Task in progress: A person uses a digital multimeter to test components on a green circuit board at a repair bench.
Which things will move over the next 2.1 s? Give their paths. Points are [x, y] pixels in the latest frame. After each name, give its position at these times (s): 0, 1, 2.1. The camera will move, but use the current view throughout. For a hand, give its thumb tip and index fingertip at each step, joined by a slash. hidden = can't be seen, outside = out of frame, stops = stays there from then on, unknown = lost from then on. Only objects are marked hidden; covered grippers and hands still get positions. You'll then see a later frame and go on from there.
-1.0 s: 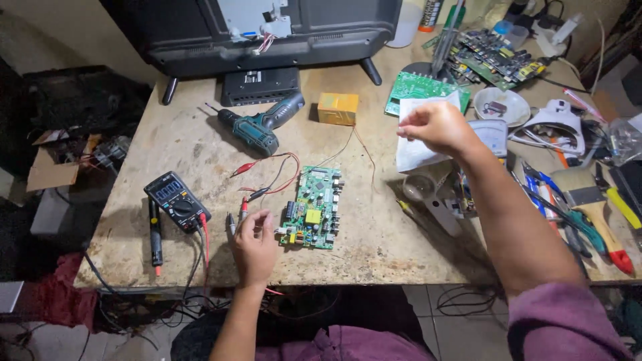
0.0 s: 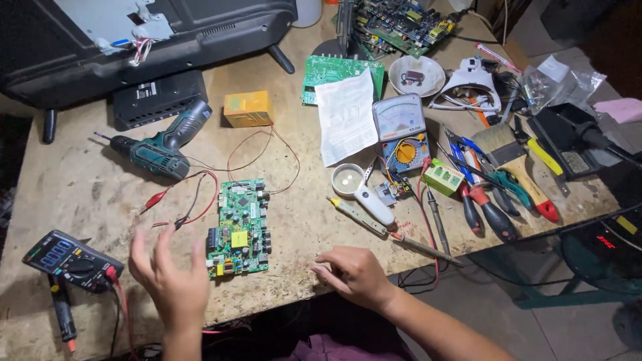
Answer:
left hand: [197, 241]/[170, 228] [226, 275]/[212, 269] [223, 280]/[206, 271]

